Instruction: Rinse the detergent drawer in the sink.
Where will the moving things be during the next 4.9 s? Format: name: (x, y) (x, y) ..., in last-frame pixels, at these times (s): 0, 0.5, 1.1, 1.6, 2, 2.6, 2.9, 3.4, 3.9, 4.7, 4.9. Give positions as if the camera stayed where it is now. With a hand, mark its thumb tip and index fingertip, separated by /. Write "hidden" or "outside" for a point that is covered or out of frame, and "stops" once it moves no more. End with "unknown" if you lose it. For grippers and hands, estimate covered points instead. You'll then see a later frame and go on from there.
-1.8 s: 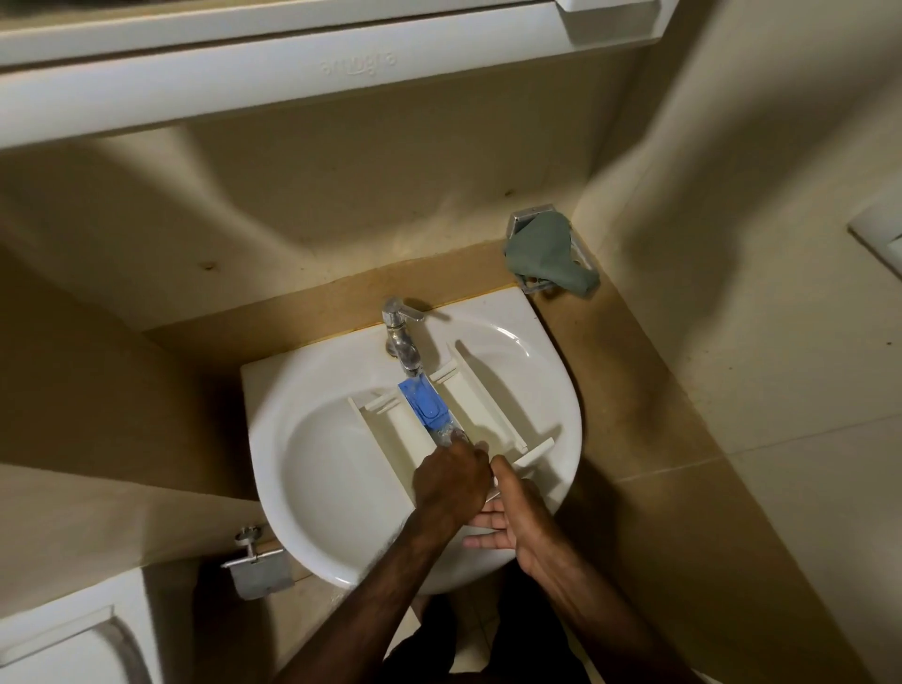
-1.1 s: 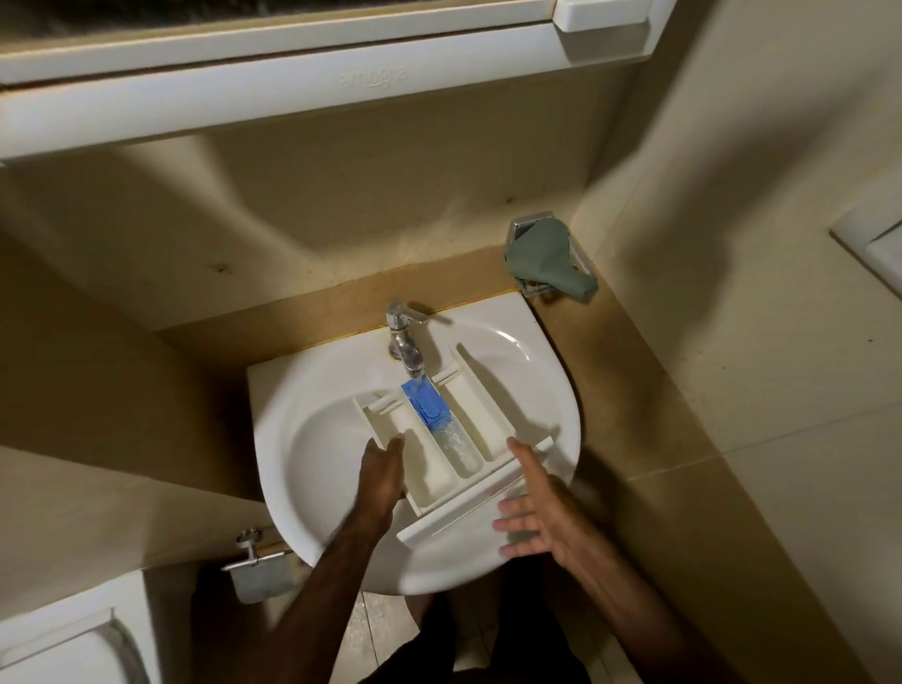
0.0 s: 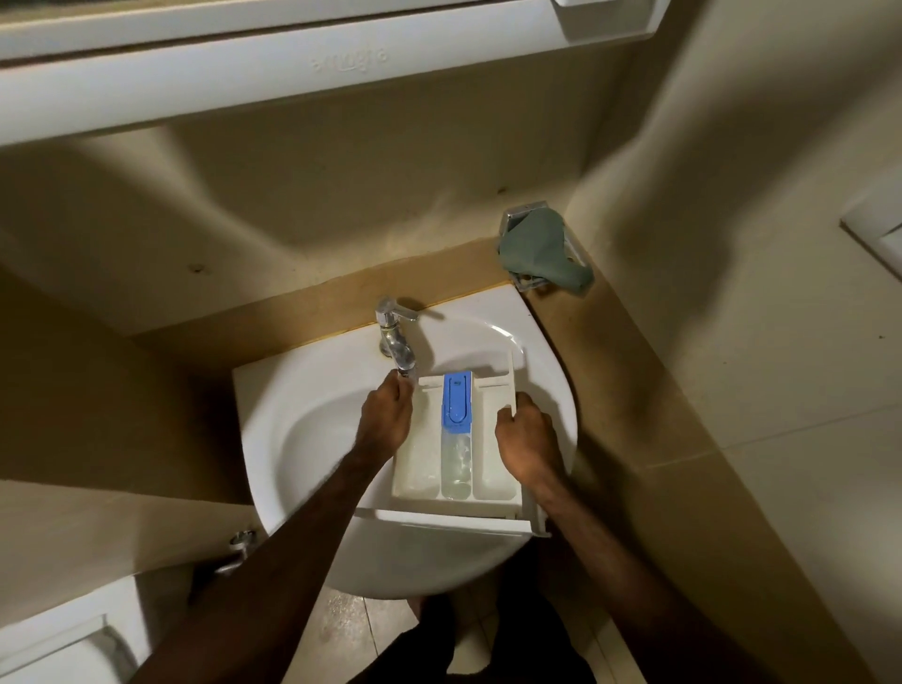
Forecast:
white detergent drawer with blue insert: (455, 447) (455, 444) (442, 446) (437, 445) (421, 437) (430, 432) (432, 432) (426, 431) (418, 433) (426, 432) (427, 431)
left hand: (405, 378)/(406, 395) (415, 371)/(426, 378) (416, 387)/(409, 386) (409, 420)/(401, 404) (406, 381)/(387, 382) (416, 407)/(400, 397) (445, 413)/(430, 419) (441, 408)/(440, 400) (438, 398)/(448, 377) (450, 398)/(451, 393) (453, 399)/(450, 402)
right hand: (504, 407)/(500, 407) (500, 410)/(511, 400) (487, 424)/(491, 420) (483, 428)/(486, 421) (465, 450)/(470, 427) (464, 456)/(475, 435) (468, 467)/(478, 431) (458, 470)/(472, 429) (441, 464)/(459, 425) (453, 465)/(469, 427) (456, 468)/(473, 428)

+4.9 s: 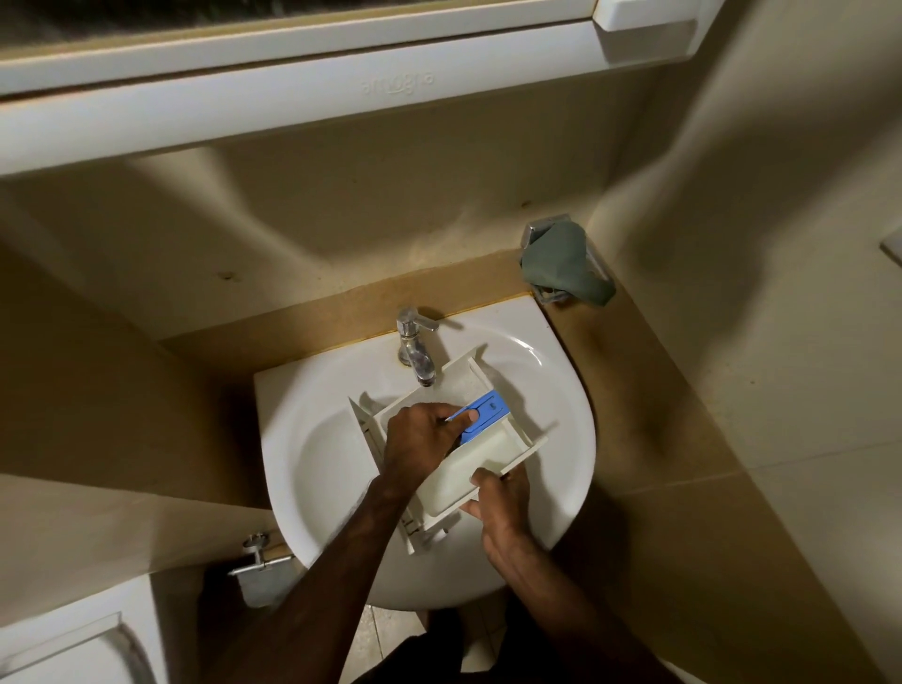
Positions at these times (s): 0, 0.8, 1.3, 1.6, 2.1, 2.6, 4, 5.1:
white detergent drawer with blue insert: (445, 441) (458, 443) (467, 449) (475, 454) (476, 452) (481, 444) (470, 448) (476, 437)
left hand: (472, 409)/(469, 412) (459, 425)/(472, 420) (465, 437)/(473, 416) (476, 439)/(482, 420) (434, 432)/(449, 421) (412, 378)/(411, 399) (430, 406)/(419, 420) (439, 402)/(432, 424)
right hand: (474, 480)/(491, 439) (477, 475)/(500, 446) (557, 405)/(540, 422) (508, 401)/(522, 411) (507, 409)/(534, 408) (488, 405)/(536, 377) (474, 418)/(531, 395) (491, 395)/(518, 395)

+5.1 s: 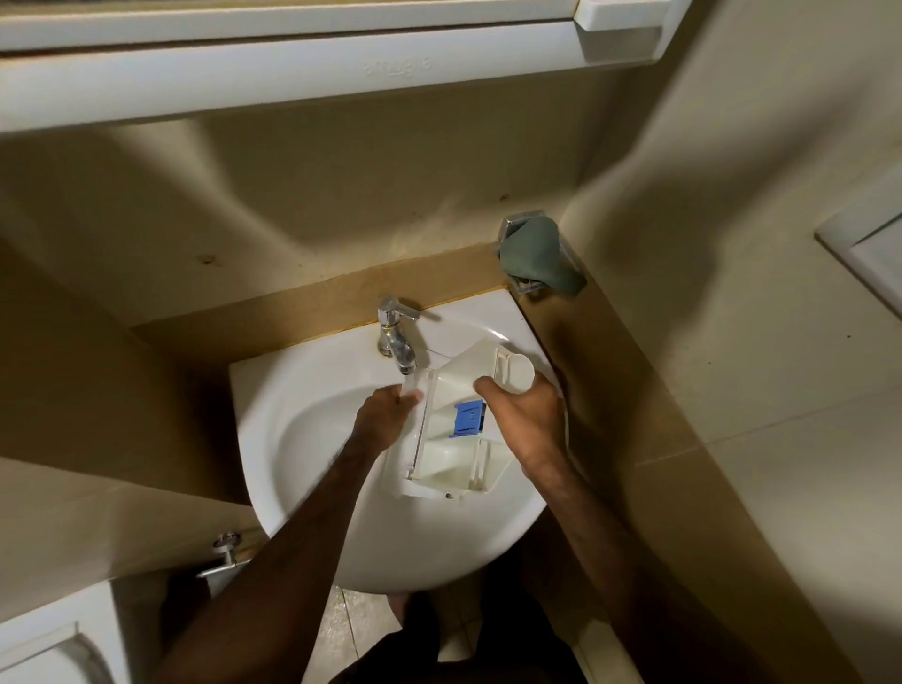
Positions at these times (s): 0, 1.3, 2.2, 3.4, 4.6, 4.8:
white detergent drawer with blue insert: (457, 423) (466, 388) (468, 399) (468, 387) (465, 412) (461, 415)
left hand: (419, 391)/(412, 414) (426, 367)/(412, 386) (396, 376)/(405, 390) (394, 385)/(405, 386) (403, 398)/(417, 388) (399, 386)/(409, 390)
right hand: (473, 379)/(497, 380) (470, 399)/(529, 332) (486, 404)/(510, 345) (485, 385)/(535, 350) (475, 390)/(505, 397) (477, 391)/(510, 399)

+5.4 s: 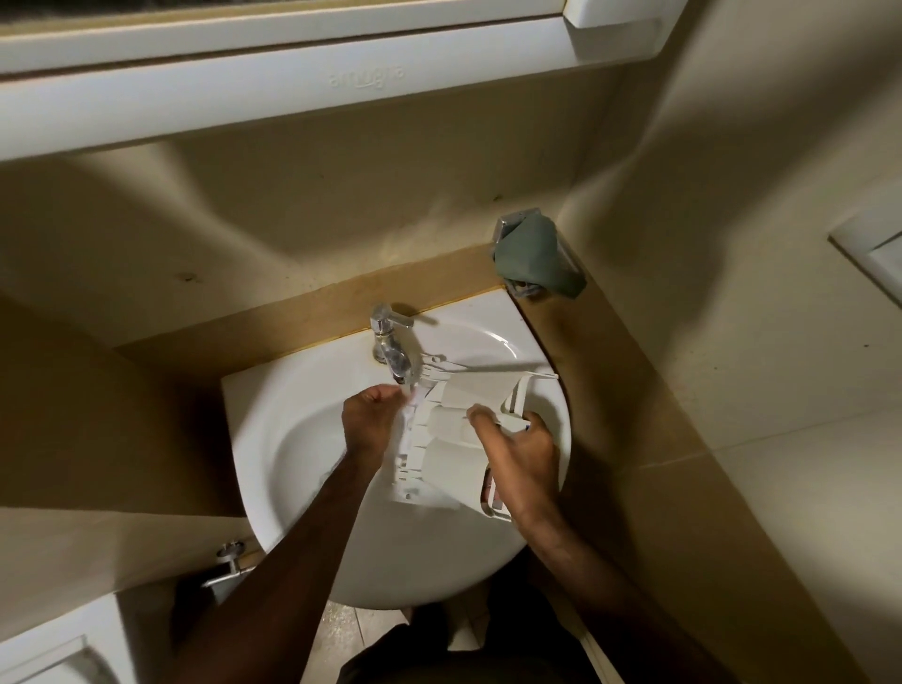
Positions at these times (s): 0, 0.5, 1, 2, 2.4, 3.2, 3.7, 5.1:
white detergent drawer with blue insert: (458, 437) (452, 439) (461, 430) (469, 427) (465, 433) (437, 480) (411, 466) (410, 441)
left hand: (409, 389)/(407, 405) (406, 389)/(407, 417) (411, 388)/(405, 413) (394, 403)/(401, 400) (397, 408)/(403, 406) (382, 420)/(406, 430) (343, 431)/(364, 428) (368, 436)/(334, 404)
right hand: (478, 404)/(499, 418) (478, 405)/(493, 426) (494, 400)/(502, 413) (501, 405)/(504, 410) (505, 411)/(505, 416) (487, 448)/(476, 452) (454, 411)/(446, 417) (411, 451)/(412, 405)

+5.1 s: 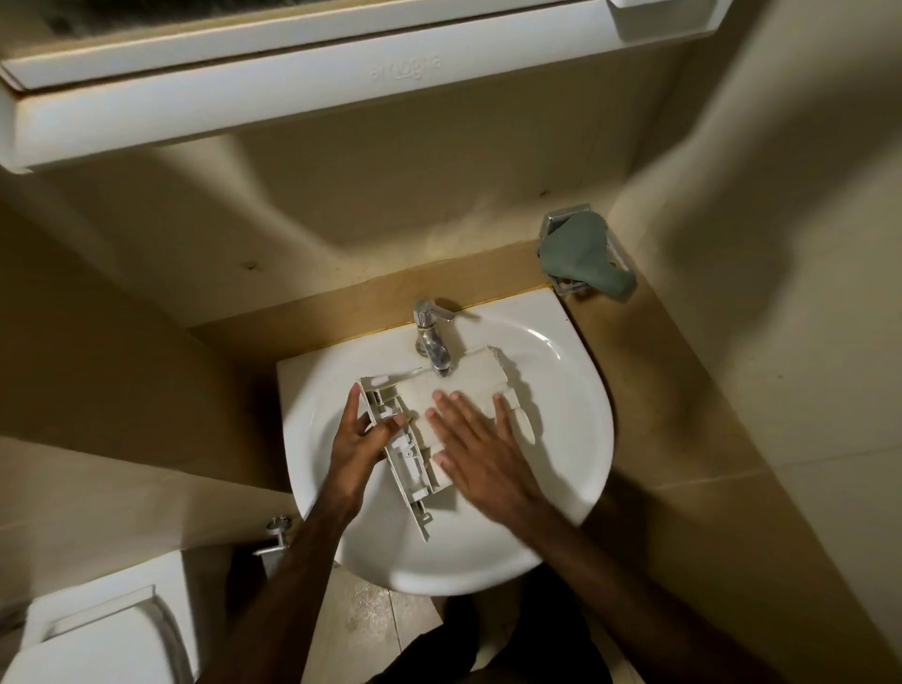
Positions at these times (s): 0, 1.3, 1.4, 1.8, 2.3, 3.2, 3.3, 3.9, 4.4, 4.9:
left hand: (407, 418)/(377, 387) (407, 416)/(377, 384) (405, 417)/(374, 385) (410, 419)/(376, 385) (408, 418)/(381, 388) (395, 452)/(351, 426) (393, 448)/(349, 422) (407, 427)/(390, 395) (419, 422)/(408, 387) (418, 422)/(396, 386)
right hand: (449, 438)/(452, 392) (463, 468)/(476, 420) (458, 476)/(472, 429) (500, 440)/(500, 424) (467, 485)/(447, 450) (526, 390)/(518, 413) (499, 404)/(500, 422) (503, 383)/(512, 367) (452, 393)/(464, 375) (472, 392)/(486, 364)

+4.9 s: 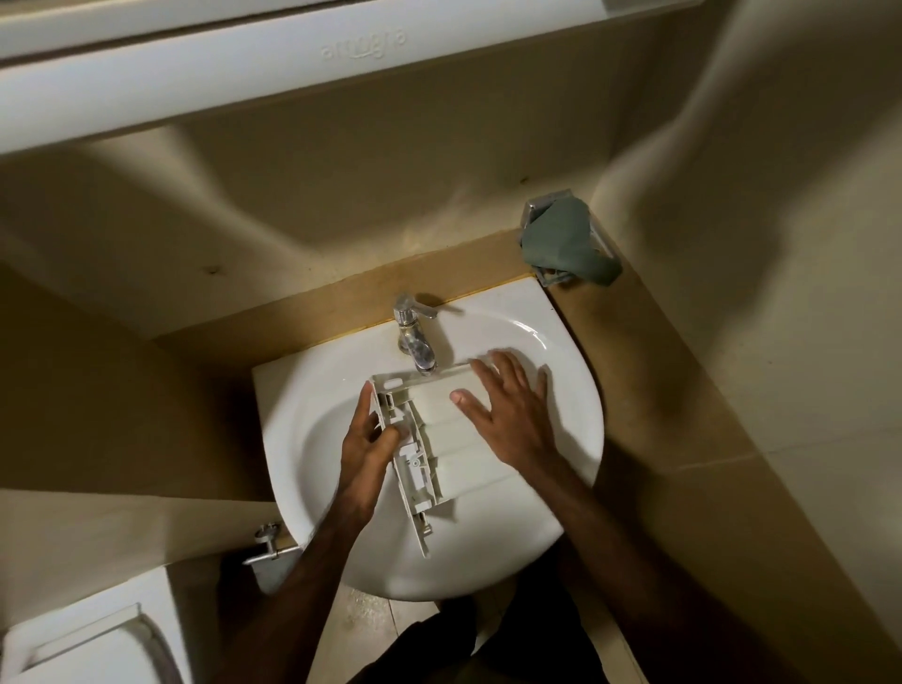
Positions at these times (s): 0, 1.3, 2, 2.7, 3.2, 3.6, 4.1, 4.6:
white detergent drawer with blue insert: (447, 440) (445, 439) (499, 406) (489, 388) (450, 392) (406, 389) (409, 387) (422, 391)
left hand: (405, 426)/(380, 389) (424, 417)/(389, 414) (394, 330)/(421, 300) (389, 346)/(418, 302) (429, 390)/(406, 347) (373, 355)/(369, 357) (372, 350)/(369, 345) (392, 369)/(382, 352)
right hand: (459, 392)/(472, 360) (434, 506)/(443, 462) (566, 383)/(550, 369) (550, 351)/(532, 338) (501, 329)/(482, 322) (556, 285)/(523, 309) (470, 373)/(465, 359) (488, 386)/(482, 368)

